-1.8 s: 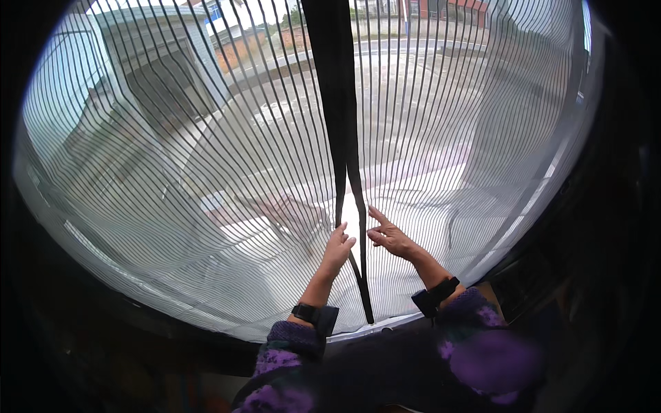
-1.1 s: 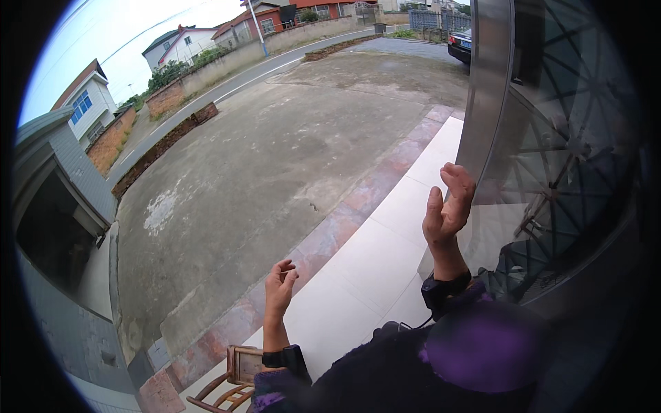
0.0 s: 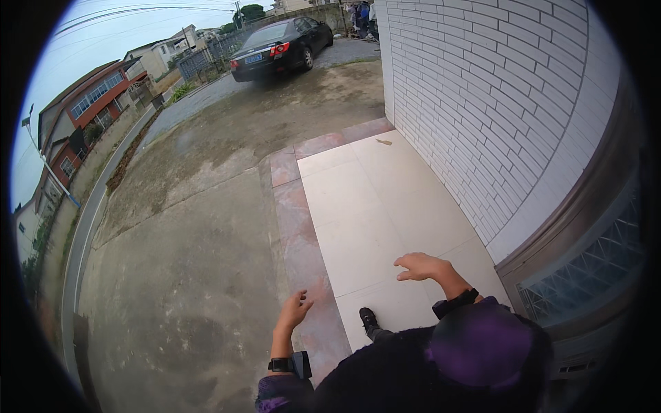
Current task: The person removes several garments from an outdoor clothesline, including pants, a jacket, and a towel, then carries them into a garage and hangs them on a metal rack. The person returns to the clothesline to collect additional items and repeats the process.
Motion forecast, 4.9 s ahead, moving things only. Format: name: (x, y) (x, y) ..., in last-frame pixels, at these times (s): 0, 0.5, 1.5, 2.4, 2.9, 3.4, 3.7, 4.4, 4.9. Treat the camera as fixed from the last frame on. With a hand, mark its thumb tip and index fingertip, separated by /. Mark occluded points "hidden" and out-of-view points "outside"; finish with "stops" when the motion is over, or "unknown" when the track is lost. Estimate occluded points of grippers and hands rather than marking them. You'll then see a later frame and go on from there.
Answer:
left hand: (311, 303)/(304, 293) (283, 202)/(282, 203) (316, 85)/(315, 87) (332, 62)/(331, 64) (341, 49)/(340, 51) (337, 44)/(336, 45) (352, 35)/(352, 35) (353, 26)/(353, 26) (362, 17)/(363, 17)
right hand: (397, 280)/(395, 266) (325, 166)/(326, 164) (345, 70)/(347, 72) (355, 48)/(356, 49) (357, 40)/(358, 41) (355, 34)/(356, 35) (363, 32)/(364, 33) (363, 21)/(364, 22) (366, 14)/(367, 14)

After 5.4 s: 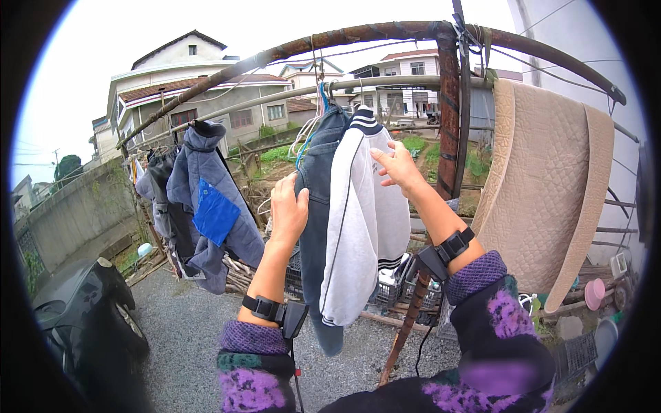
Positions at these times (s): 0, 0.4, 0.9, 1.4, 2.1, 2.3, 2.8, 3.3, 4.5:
blue jeans and white jacket on hangers: (349, 212) (352, 206) (380, 201) (391, 230) (385, 306) (356, 336) (270, 338) (179, 285) (178, 248)
blue-grey quilted garment with blue patch: (210, 204) (210, 204) (210, 204) (210, 204) (210, 204) (210, 204) (210, 204) (210, 204) (226, 185)
left hand: (305, 191)/(295, 177) (338, 158)/(324, 154) (357, 155)/(348, 136) (375, 179)/(373, 163) (372, 240)/(366, 218) (356, 256)/(362, 249) (224, 246)/(239, 249) (148, 228)/(156, 238) (164, 202)/(167, 209)
right hand: (372, 151)/(390, 144) (355, 127)/(373, 112) (375, 115)/(384, 95) (366, 140)/(384, 127) (383, 260)/(406, 225) (347, 301)/(368, 260) (235, 304)/(245, 268) (180, 171)/(200, 155) (207, 117)/(212, 114)

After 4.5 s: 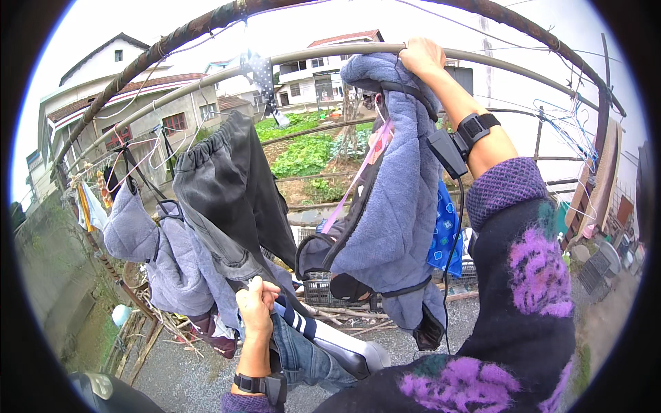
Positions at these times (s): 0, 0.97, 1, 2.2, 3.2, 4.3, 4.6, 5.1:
blue jeans and white jacket on hangers: (315, 351) (340, 373) (349, 377) (210, 391) (254, 394) hidden hidden hidden
blue-grey quilted garment with blue patch: (393, 191) (410, 272) (405, 280) (240, 324) (290, 341) hidden hidden hidden
dark grey cargo pants on hanger: (232, 196) (232, 196) (232, 196) (240, 206) (454, 323) hidden hidden hidden
left hand: (256, 276)/(277, 291) (309, 296)/(310, 282) (319, 299)/(319, 283) (187, 331)/(192, 336) (246, 324)/(248, 334) unknown
right hand: (407, 50)/(408, 49) (414, 188)/(415, 186) (406, 206)/(408, 203) (214, 112)/(223, 115) (578, 288)/(578, 283) unknown

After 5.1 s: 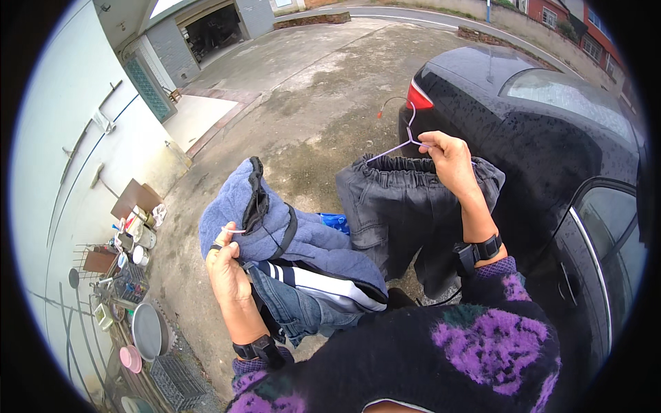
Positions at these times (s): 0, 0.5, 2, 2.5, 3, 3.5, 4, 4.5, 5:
blue jeans and white jacket on hangers: (310, 299) (244, 224) (264, 76) (258, 62) (248, 54) (241, 50) (235, 50) (232, 45) (227, 41)
blue-grey quilted garment with blue patch: (279, 227) (235, 176) (249, 65) (241, 58) (234, 52) (229, 49) (226, 48) (224, 44) (221, 41)
dark grey cargo pants on hanger: (413, 217) (350, 136) (304, 62) (286, 50) (272, 45) (257, 41) (252, 39) (249, 37) (235, 39)
left hand: (235, 245)/(232, 225) (183, 197)/(185, 189) (241, 69)/(241, 67) (239, 60)/(238, 59) (231, 53)/(231, 53) (226, 50)/(226, 50) (221, 48)/(220, 49) (221, 44)/(222, 45) (219, 42)/(220, 42)
right hand: (432, 147)/(423, 138) (383, 80)/(374, 73) (318, 45)/(315, 44) (295, 35)/(293, 35) (279, 34)/(277, 33) (263, 32)/(262, 32) (256, 33)/(255, 33) (255, 30)/(254, 30) (236, 36)/(235, 37)

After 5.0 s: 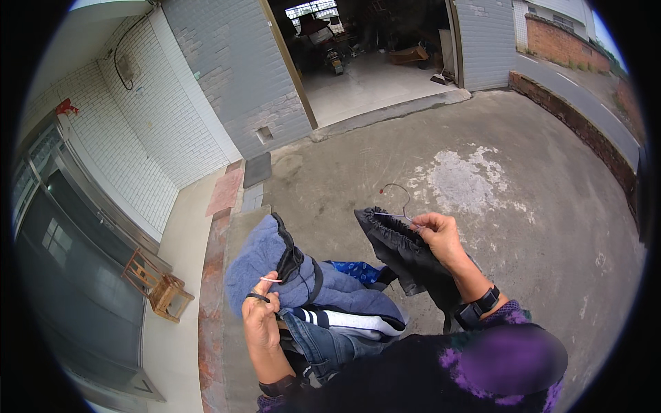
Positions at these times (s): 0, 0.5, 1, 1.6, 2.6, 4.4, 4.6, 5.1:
blue jeans and white jacket on hangers: (336, 336) (350, 145) (350, 106) (338, 74) (300, 60) (277, 59) (274, 61) (267, 65)
blue-grey quilted garment with blue patch: (289, 277) (323, 113) (330, 91) (326, 66) (293, 57) (269, 59) (264, 61) (258, 66)
dark grey cargo pants on hanger: (408, 256) (397, 155) (368, 122) (368, 90) (324, 70) (270, 55) (265, 54) (257, 54)
left hand: (270, 307)/(274, 303) (330, 122)/(333, 117) (328, 96)/(329, 96) (325, 69)/(326, 68) (292, 59)/(292, 58) (271, 59)/(271, 60) (267, 62)/(267, 62) (261, 66)/(260, 67)
right hand: (423, 230)/(414, 223) (395, 115)/(389, 110) (367, 90)/(362, 87) (362, 65)/(358, 62) (319, 52)/(316, 51) (265, 49)/(263, 49) (255, 48)/(253, 48) (246, 48)/(243, 48)

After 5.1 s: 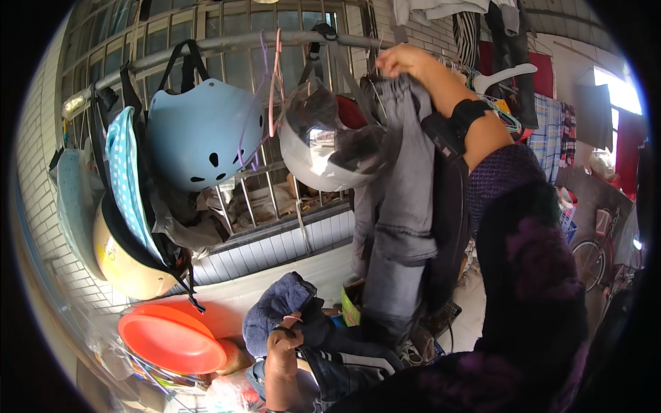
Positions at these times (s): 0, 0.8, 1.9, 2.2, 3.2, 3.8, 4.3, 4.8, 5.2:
blue jeans and white jacket on hangers: (346, 374) (287, 367) (333, 389) (358, 400) (339, 387) (516, 352) (532, 277) (529, 236) (528, 224)
blue-grey quilted garment with blue patch: (289, 315) (267, 301) (261, 307) (289, 310) (373, 312) (552, 269) (549, 215) (531, 173) (500, 144)
dark grey cargo pants on hanger: (398, 196) (414, 233) stops
silver helmet with clear visor: (333, 139) (233, 136) (201, 202) (201, 202) (201, 202) (201, 202) hidden hidden hidden
light blue helmet: (205, 134) (141, 150) (135, 236) (135, 236) (135, 236) hidden hidden hidden hidden
left hand: (294, 343)/(301, 332) (282, 325)/(290, 311) (271, 320)/(280, 303) (290, 341)/(303, 325) (286, 333)/(285, 336) (493, 297)/(495, 299) (516, 237)/(517, 239) (516, 210)/(516, 209) (512, 203)/(511, 199)
right hand: (385, 70)/(375, 60) (206, 110)/(188, 84) (318, 323)/(309, 303) (334, 345)/(334, 312) (406, 344)/(410, 328) (569, 281)/(569, 271) (560, 214)/(560, 206) (535, 150)/(534, 145) (503, 98)/(504, 96)

